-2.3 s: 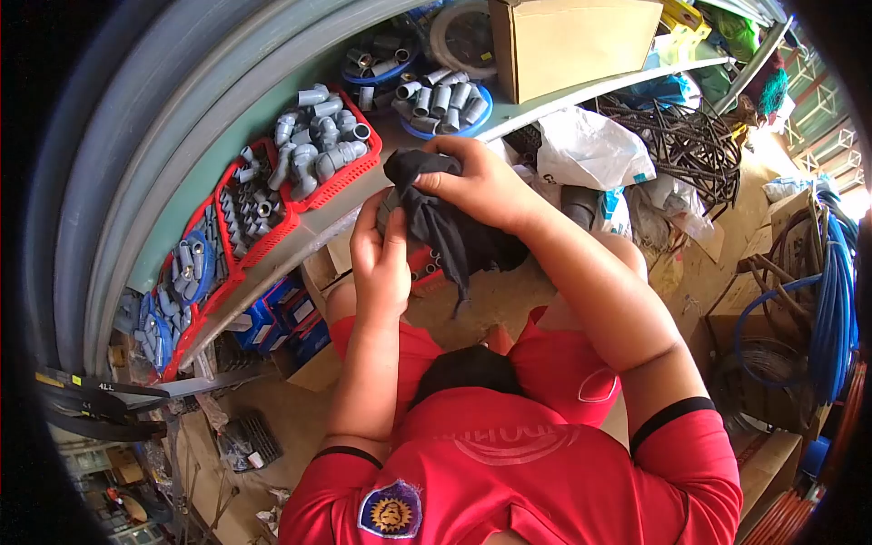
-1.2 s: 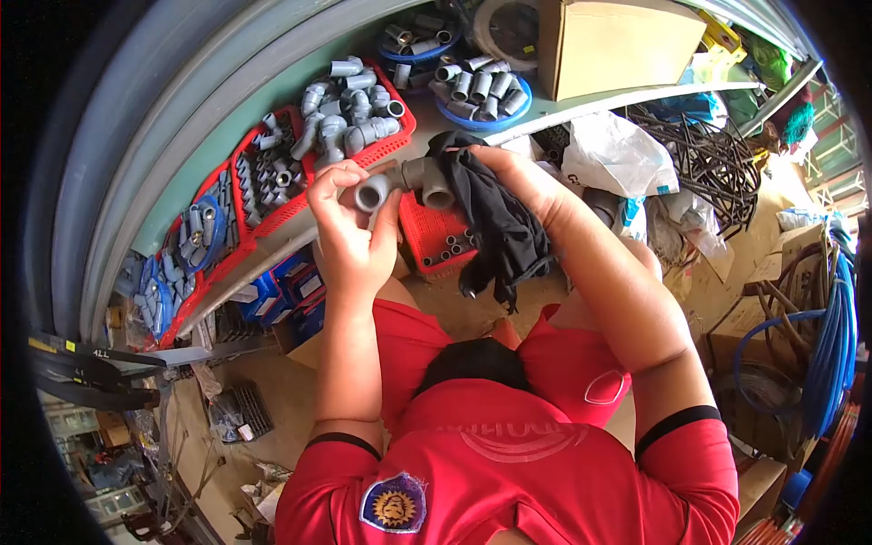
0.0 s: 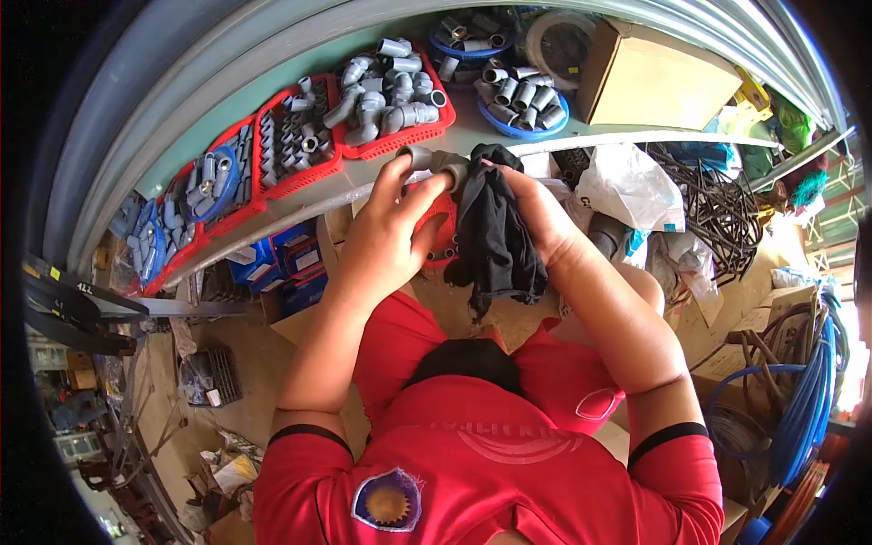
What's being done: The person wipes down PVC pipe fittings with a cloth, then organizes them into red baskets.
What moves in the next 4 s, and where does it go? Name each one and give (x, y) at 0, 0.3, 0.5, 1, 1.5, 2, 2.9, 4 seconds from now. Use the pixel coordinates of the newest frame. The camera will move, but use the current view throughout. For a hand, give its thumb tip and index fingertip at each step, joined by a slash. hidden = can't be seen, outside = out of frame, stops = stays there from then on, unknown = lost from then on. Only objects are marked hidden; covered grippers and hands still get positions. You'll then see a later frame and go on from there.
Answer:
black cloth: (495, 232) (498, 224) (556, 191) (586, 176) (604, 173) (596, 171) (593, 166) (577, 144)
gray U-shaped PVC fitting: (433, 165) (428, 176) (443, 207) (438, 230) (445, 238) (447, 245) hidden (432, 249)
left hand: (434, 222)/(440, 181) (430, 216)/(429, 188) (431, 234)/(435, 206) (433, 248)/(438, 226) (435, 250)/(444, 238) (441, 255)/(447, 245) (456, 240)/(457, 232) (444, 221)/(445, 211)
right hand: (490, 163)/(465, 178) (497, 154)/(473, 168) (579, 113)/(555, 122) (615, 104)/(596, 106) (634, 105)/(612, 105) (623, 104)/(600, 106) (618, 101)/(598, 107) (643, 73)/(594, 69)

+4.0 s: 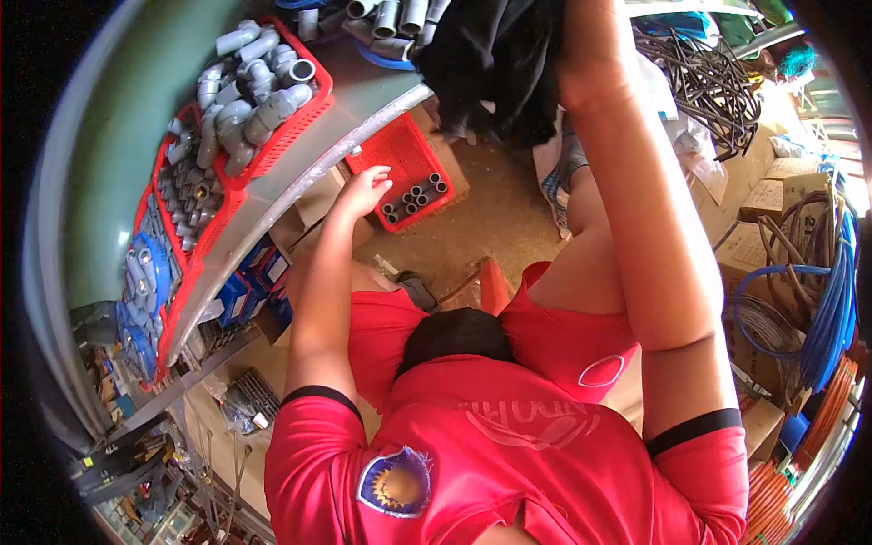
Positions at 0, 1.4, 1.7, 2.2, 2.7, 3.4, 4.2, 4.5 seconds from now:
black cloth: (497, 68) (494, 14) (489, 16) (517, 9) (518, 10) (386, 153) (451, 129) (344, 228)
gray U-shaped PVC fitting: (178, 140) (178, 140) (178, 140) (178, 140) (178, 144) (290, 265) (298, 219) (326, 245)
left hand: (389, 183)/(387, 170) (174, 145)/(169, 135) (235, 102)/(219, 98) (161, 141)/(149, 135) (185, 153)/(171, 139) (261, 313)/(222, 236) (273, 255)/(273, 197) (348, 234)/(320, 193)
right hand: outside outside outside outside outside (402, 16)/(311, 70) (575, 18)/(420, 12) (345, 244)/(306, 182)

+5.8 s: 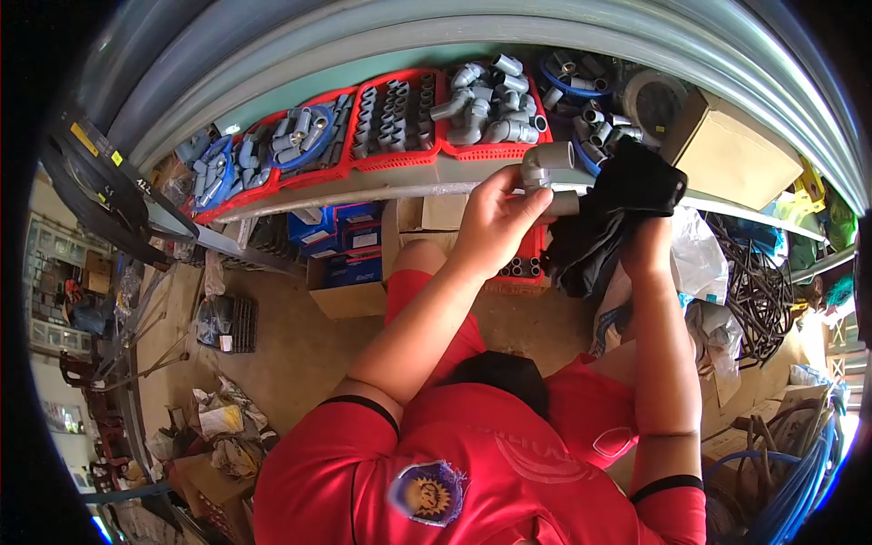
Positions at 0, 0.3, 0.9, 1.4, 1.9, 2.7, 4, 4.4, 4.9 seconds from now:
black cloth: (610, 211) (573, 240) (581, 235) (580, 218) (655, 210) (631, 214) (713, 241) (716, 243) (707, 245)
gray U-shaped PVC fitting: (545, 180) (563, 193) (555, 197) (557, 218) (572, 215) (611, 208) (529, 245) (524, 254) (529, 256)
left hand: (548, 192)/(545, 173) (546, 210)/(545, 177) (557, 219)/(554, 186) (560, 234)/(563, 211) (558, 221)/(553, 200) (590, 204)/(598, 178) (519, 255)/(530, 242) (513, 257)/(528, 251) (519, 260)/(532, 257)
right hand: (616, 187)/(620, 167) (557, 217)/(569, 188) (567, 218)/(568, 198) (573, 221)/(588, 183) (716, 180)/(668, 157) (629, 190)/(629, 189) (778, 203)/(754, 185) (768, 200)/(750, 185) (766, 199)/(748, 186)

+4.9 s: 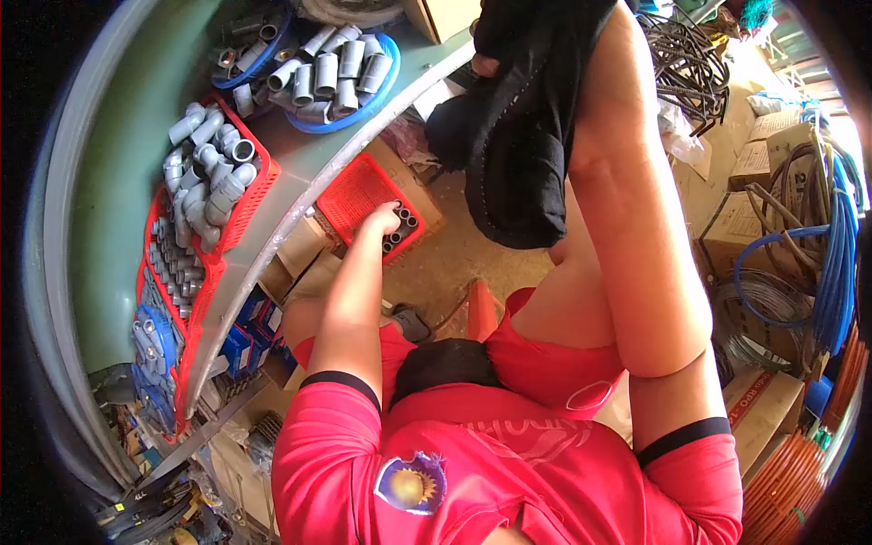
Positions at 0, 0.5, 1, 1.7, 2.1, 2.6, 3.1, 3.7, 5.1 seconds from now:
black cloth: (518, 129) (510, 134) (498, 137) (493, 135) (489, 136) (488, 135) (482, 138) (449, 111) (372, 133)
gray U-shaped PVC fitting: (398, 210) (397, 211) (397, 210) (397, 211) (399, 213) (398, 214) (399, 214) (386, 229) (386, 229)
left hand: (391, 223)/(402, 205) (390, 223)/(402, 207) (388, 224)/(401, 210) (391, 225)/(403, 213) (392, 226)/(404, 212) (391, 226)/(404, 211) (386, 229)/(403, 209) (306, 264)/(319, 239) (192, 287)/(192, 286)
right hand: outside outside outside outside outside outside outside outside (345, 6)/(325, 50)

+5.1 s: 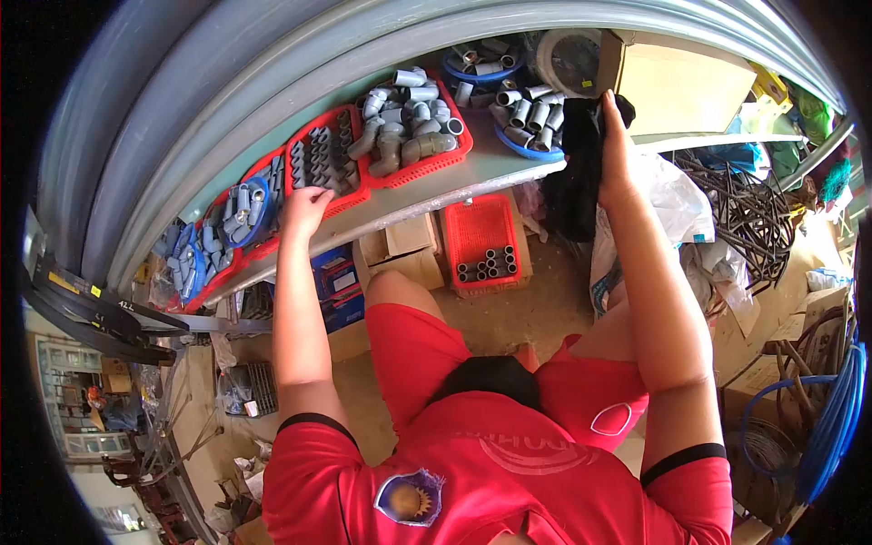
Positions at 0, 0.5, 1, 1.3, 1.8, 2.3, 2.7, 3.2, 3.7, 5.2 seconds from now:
black cloth: (579, 166) (558, 183) (513, 182) (534, 180) (564, 192) (550, 207) (528, 208) (555, 190) (533, 190) (523, 208)
gray U-shaped PVC fitting: (332, 188) (326, 188) (407, 160) (502, 176) (547, 153) (532, 172) (507, 185) (469, 184) (498, 186) (512, 176)
left hand: (331, 193)/(327, 193) (320, 176)/(313, 181) (379, 163)/(388, 167) (473, 175)/(471, 174) (443, 130)/(433, 126) (331, 163)/(326, 164) (450, 233)/(445, 180) (457, 198)/(465, 188) (522, 201)/(503, 164) (496, 184)/(510, 191)
right hand: (605, 93)/(575, 105) (580, 110)/(556, 126) (564, 118)/(504, 111) (514, 158)/(519, 131) (574, 116)/(569, 115) (554, 136)/(548, 127) (526, 143)/(522, 142) (644, 140)/(574, 108) (511, 186)/(512, 169) (502, 189)/(520, 168)

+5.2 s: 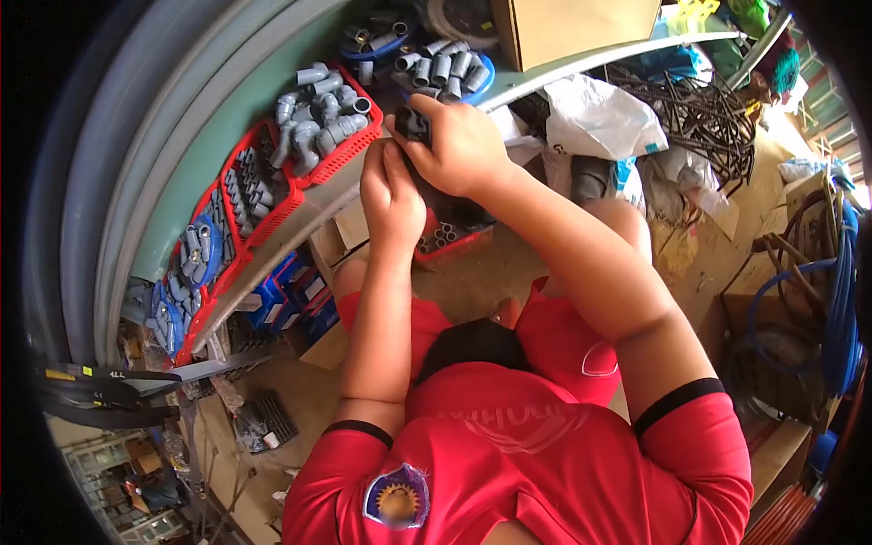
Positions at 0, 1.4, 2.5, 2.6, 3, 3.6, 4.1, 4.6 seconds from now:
black cloth: (429, 157) (431, 229) (409, 160) (421, 164) (408, 157) (420, 175) (482, 130) (487, 114)
gray U-shaped PVC fitting: (409, 129) (356, 183) (372, 154) (370, 153) (376, 166) (392, 181) (423, 217) (428, 226)
left hand: (391, 142)/(411, 145) (321, 185)/(350, 165) (367, 170)/(368, 117) (362, 174)/(364, 127) (387, 189)/(377, 155) (394, 202)/(391, 187) (419, 229)/(422, 212) (430, 239)/(429, 222)
right hand: (401, 145)/(417, 119) (381, 217)/(390, 176) (402, 177)/(404, 146) (400, 172)/(408, 143) (407, 173)/(412, 145) (412, 188)/(408, 156) (442, 101)/(459, 78) (446, 94)/(462, 72)

